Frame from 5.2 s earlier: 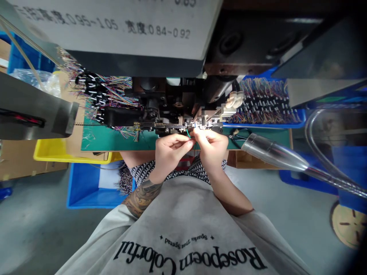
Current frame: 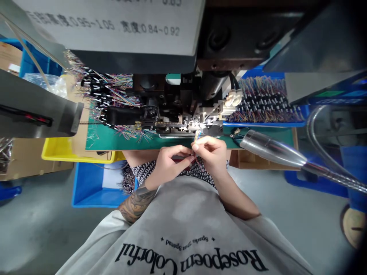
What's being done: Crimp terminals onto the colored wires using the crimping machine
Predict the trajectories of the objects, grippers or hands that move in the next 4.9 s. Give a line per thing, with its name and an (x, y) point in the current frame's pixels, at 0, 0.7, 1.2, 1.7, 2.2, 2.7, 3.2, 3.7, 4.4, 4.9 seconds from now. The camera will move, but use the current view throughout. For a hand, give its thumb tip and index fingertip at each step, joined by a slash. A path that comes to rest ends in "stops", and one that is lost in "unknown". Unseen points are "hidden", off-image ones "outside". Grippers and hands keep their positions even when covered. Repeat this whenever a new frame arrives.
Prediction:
colored wire bundle with black sleeve: (194, 154) (190, 148) (184, 155) (184, 160) (183, 160) (184, 160) (187, 154) (188, 139) (187, 135) (189, 136)
left hand: (194, 158)/(193, 157) (196, 147)/(194, 145) (187, 142)/(182, 143) (184, 137)/(180, 140) (185, 138)/(180, 140) (184, 137)/(181, 138) (190, 145)/(188, 145) (191, 142)/(188, 141) (190, 138)/(189, 141) (193, 139)/(190, 140)
right hand: (192, 144)/(193, 146) (192, 135)/(190, 134) (183, 165)/(185, 166) (184, 172)/(186, 173) (184, 172)/(186, 174) (184, 171)/(187, 174) (194, 154)/(191, 155) (192, 134)/(187, 136) (193, 130)/(188, 137) (196, 127)/(197, 143)

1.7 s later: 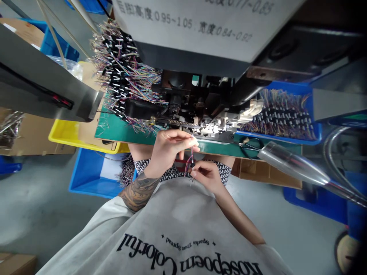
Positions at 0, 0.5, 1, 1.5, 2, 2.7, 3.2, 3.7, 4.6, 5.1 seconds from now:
colored wire bundle with black sleeve: (192, 161) (192, 162) (192, 161) (196, 156) (199, 141) (199, 137) stops
left hand: (197, 139)/(192, 141) (198, 140)/(192, 141) (197, 139)/(194, 140) (201, 148)/(198, 147) (202, 145)/(198, 143) (202, 141)/(199, 143) (204, 143)/(201, 143) (203, 143)/(201, 144) (204, 143)/(200, 143) (202, 143)/(198, 142)
right hand: (190, 173)/(190, 174) (189, 173)/(191, 176) (190, 173)/(192, 176) (202, 157)/(199, 158) (204, 137)/(199, 139) (206, 133)/(199, 140) (210, 131)/(208, 147) (207, 132)/(201, 142) (209, 133)/(206, 144) (206, 135)/(200, 139)

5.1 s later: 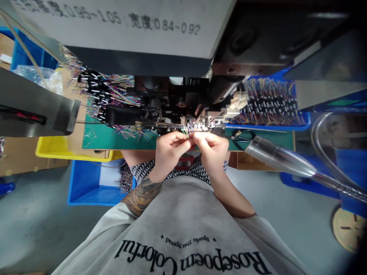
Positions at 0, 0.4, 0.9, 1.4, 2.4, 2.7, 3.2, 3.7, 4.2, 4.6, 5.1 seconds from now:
right hand: (196, 134)/(190, 138) (200, 131)/(197, 140) (195, 132)/(190, 137) (197, 129)/(193, 138) (196, 129)/(194, 141) (194, 132)/(190, 139) (198, 129)/(194, 139) (197, 130)/(194, 138) (194, 132)/(191, 137) (197, 128)/(193, 136) (188, 153)/(189, 143)

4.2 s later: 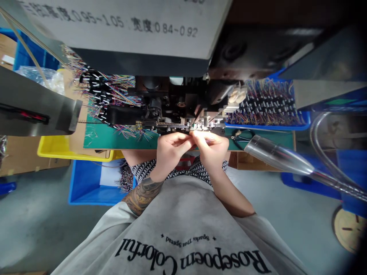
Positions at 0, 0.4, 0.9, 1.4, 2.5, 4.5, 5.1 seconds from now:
colored wire bundle with black sleeve: (192, 138) (193, 138) (191, 144) (186, 162) (183, 165) hidden hidden
colored wire bundle with black sleeve: hidden hidden hidden hidden hidden (120, 130) (157, 158)
left hand: (194, 141)/(193, 140) (196, 143)/(193, 140) (192, 144)/(191, 141) (184, 143)/(184, 144) (182, 145)/(181, 148) (120, 135)/(117, 130) (154, 159)/(155, 158)
right hand: (194, 131)/(191, 136) (197, 128)/(193, 135) (188, 152)/(190, 142) (186, 171)/(188, 174) (185, 174)/(187, 179) unknown

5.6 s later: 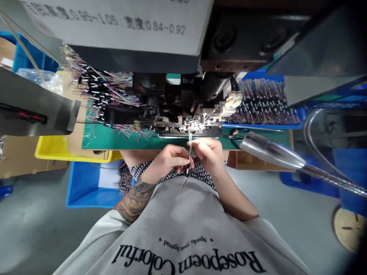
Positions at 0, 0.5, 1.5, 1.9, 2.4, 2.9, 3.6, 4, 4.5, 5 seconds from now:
colored wire bundle with black sleeve: (189, 163) (191, 153) (191, 144) stops
left hand: (190, 162)/(191, 163) (194, 158)/(192, 157) (193, 142)/(188, 142) stops
right hand: (197, 145)/(189, 145) (190, 142)/(192, 147) (194, 134)/(190, 135) (194, 132)/(189, 138) (191, 133)/(186, 135) (194, 129)/(188, 134) (196, 130)/(193, 140) (193, 132)/(188, 135) (196, 130)/(191, 138) (195, 131)/(190, 139)

